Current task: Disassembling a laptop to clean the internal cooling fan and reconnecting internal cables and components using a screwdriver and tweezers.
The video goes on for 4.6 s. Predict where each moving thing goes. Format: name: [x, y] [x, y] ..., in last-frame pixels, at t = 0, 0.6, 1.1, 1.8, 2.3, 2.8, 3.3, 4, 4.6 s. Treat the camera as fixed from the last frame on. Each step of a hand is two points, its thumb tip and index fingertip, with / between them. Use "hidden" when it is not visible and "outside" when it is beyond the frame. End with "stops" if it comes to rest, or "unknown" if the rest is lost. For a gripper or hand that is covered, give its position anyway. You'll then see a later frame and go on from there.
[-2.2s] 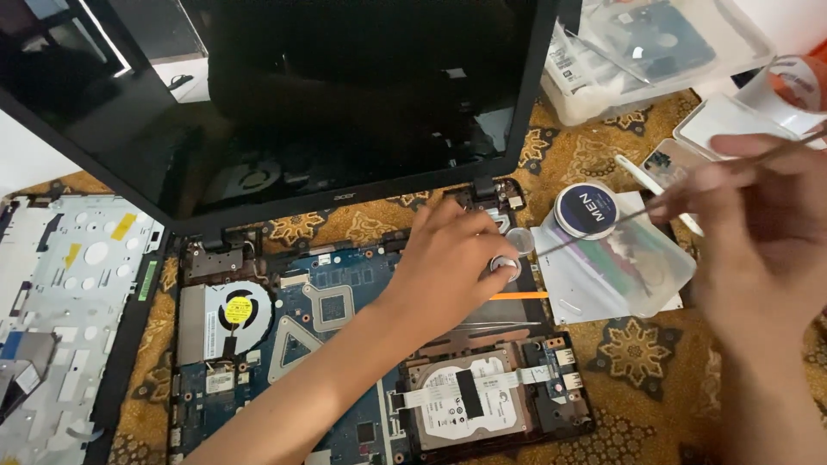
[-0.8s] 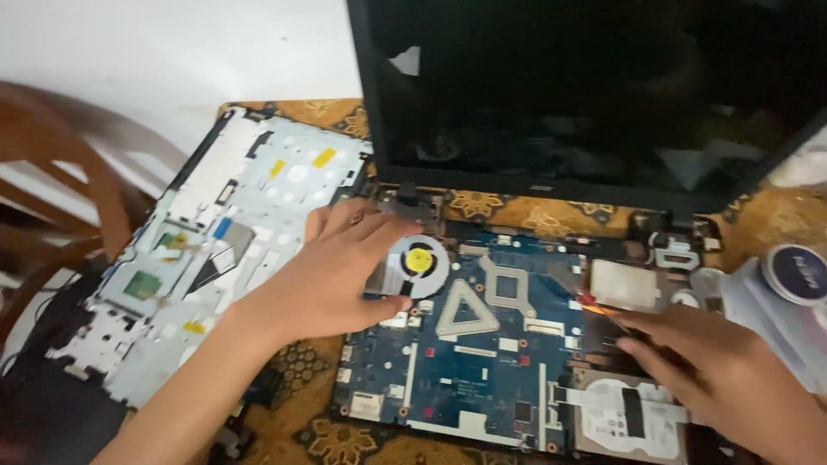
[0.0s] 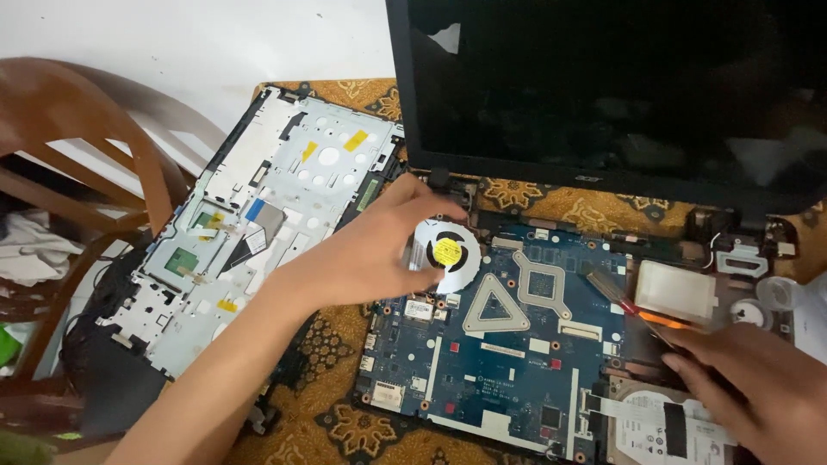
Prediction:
silver laptop cooling fan with yellow sticker: [445, 254] [445, 256] [444, 256] [449, 256] [450, 255] [430, 281] [399, 297] hidden hidden
left hand: [443, 279]/[468, 218] [434, 239]/[450, 207] [428, 237]/[451, 194] [451, 299]/[480, 236] [450, 302]/[491, 231] [430, 317]/[451, 258] [411, 291]/[379, 252] [431, 317]/[436, 312] [432, 312]/[445, 310]

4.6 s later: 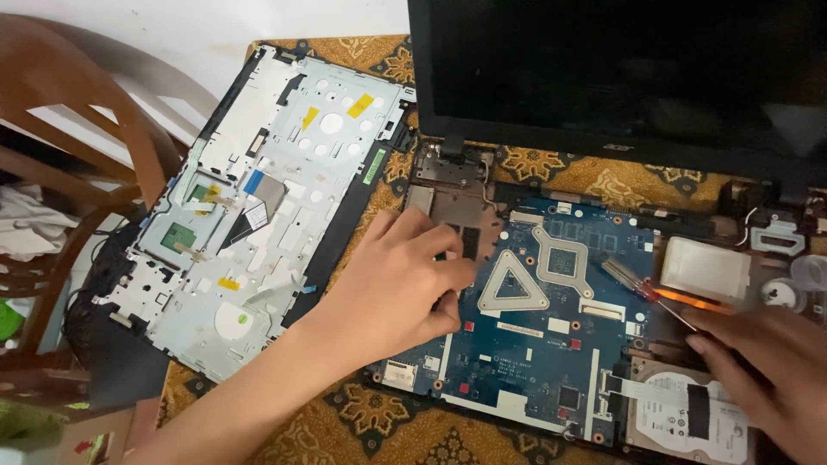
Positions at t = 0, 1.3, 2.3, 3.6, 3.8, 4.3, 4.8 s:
silver laptop cooling fan with yellow sticker: hidden hidden [405, 293] [525, 349] [524, 348] [520, 348] [512, 367]
long screwdriver with clear and red handle: [675, 314] [675, 313] [678, 311] [704, 325] stops
left hand: [445, 289]/[458, 287] [441, 291]/[447, 296] [387, 342]/[423, 261] [548, 398]/[551, 295] [549, 396]/[550, 297] [547, 396]/[550, 300] [543, 414]/[536, 316]
right hand: [701, 352]/[685, 302] [703, 352]/[687, 302] [703, 349]/[692, 306] [618, 402]/[608, 375] [625, 395]/[619, 361] [616, 385]/[613, 359] [600, 410]/[630, 329]

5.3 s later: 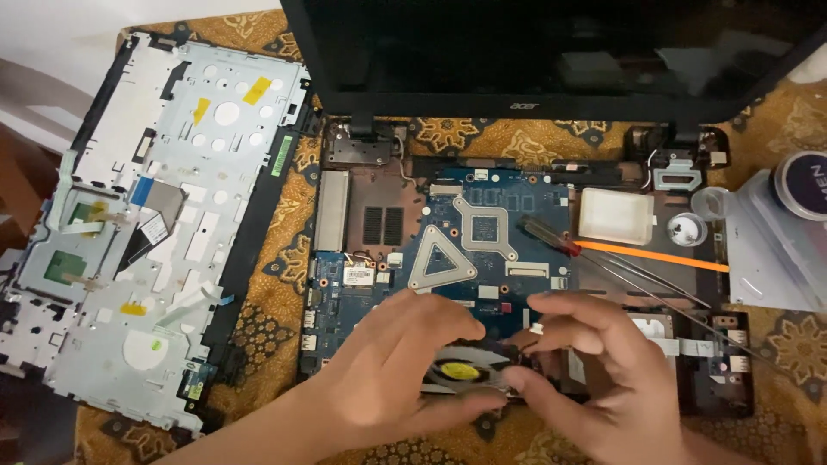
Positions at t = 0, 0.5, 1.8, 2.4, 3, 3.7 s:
silver laptop cooling fan with yellow sticker: [463, 371] [484, 395] [717, 279] [607, 378] [650, 376] [637, 367]
left hand: [490, 403]/[485, 325] [483, 362]/[476, 349] [457, 327]/[444, 311] [459, 325]/[465, 313] [525, 416]/[549, 347] [537, 418]/[540, 349]
right hand: [520, 374]/[537, 292] [529, 369]/[536, 295] [753, 233]/[806, 183] [616, 335]/[594, 317] [643, 338]/[631, 329] [638, 332]/[630, 293]

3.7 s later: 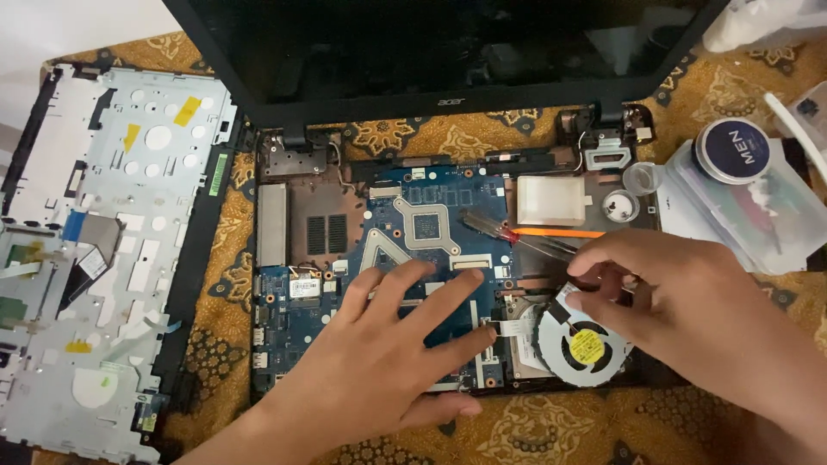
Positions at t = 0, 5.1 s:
left hand: [481, 404]/[483, 336] [239, 256]/[259, 206]

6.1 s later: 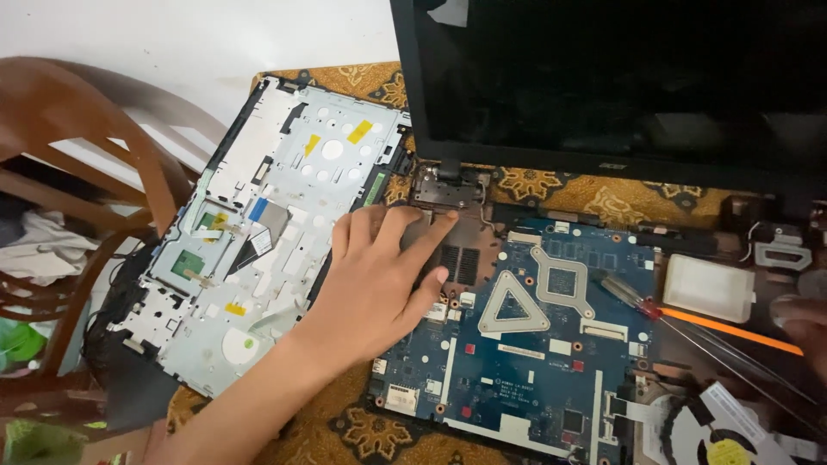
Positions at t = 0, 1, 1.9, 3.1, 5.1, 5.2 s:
silver laptop cooling fan with yellow sticker: [721, 439] [721, 439] [721, 439] [721, 442] [576, 325] [576, 320]
left hand: [443, 270]/[448, 216] [441, 267]/[449, 221] [497, 272]/[519, 238] [574, 440]/[585, 401] [549, 329]/[577, 303] [546, 330]/[576, 299]
right hand: [776, 308]/[738, 304] [781, 323]/[764, 308] [783, 341]/[757, 301] outside/[687, 376] outside outside

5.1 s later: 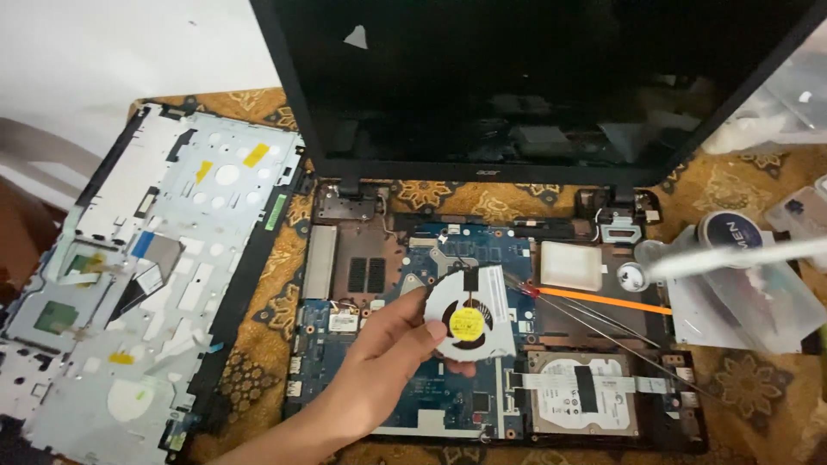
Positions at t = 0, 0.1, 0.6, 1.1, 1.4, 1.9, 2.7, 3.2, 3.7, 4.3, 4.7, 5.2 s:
silver laptop cooling fan with yellow sticker: [470, 318] [469, 313] [461, 301] [469, 297] [468, 299] [480, 313] [481, 317] [479, 319] [477, 316] [474, 315] [453, 308] [456, 312]
white toothbrush: [756, 256] [653, 280] [597, 274] [603, 290] [621, 279] [589, 299] [602, 304] [623, 292] [607, 294] [623, 291] [557, 294] [532, 311]
left hand: [444, 325]/[469, 298] [440, 325]/[467, 294] [427, 317]/[455, 288] [432, 316]/[455, 286] [430, 315]/[453, 285] [443, 328]/[468, 303] [446, 327]/[468, 303] [444, 329]/[464, 306] [441, 327]/[456, 328] [440, 325]/[459, 311] [444, 334]/[435, 281] [438, 344]/[403, 357]
right hand: [768, 221]/[752, 240] [738, 227]/[721, 241] [662, 235]/[657, 245] [670, 256]/[671, 260] [696, 241]/[671, 276] [653, 273]/[655, 272] [671, 280]/[657, 317] [708, 261]/[667, 313] [680, 247]/[671, 278] [697, 250]/[673, 314] [608, 281]/[609, 271] [575, 308]/[586, 301]

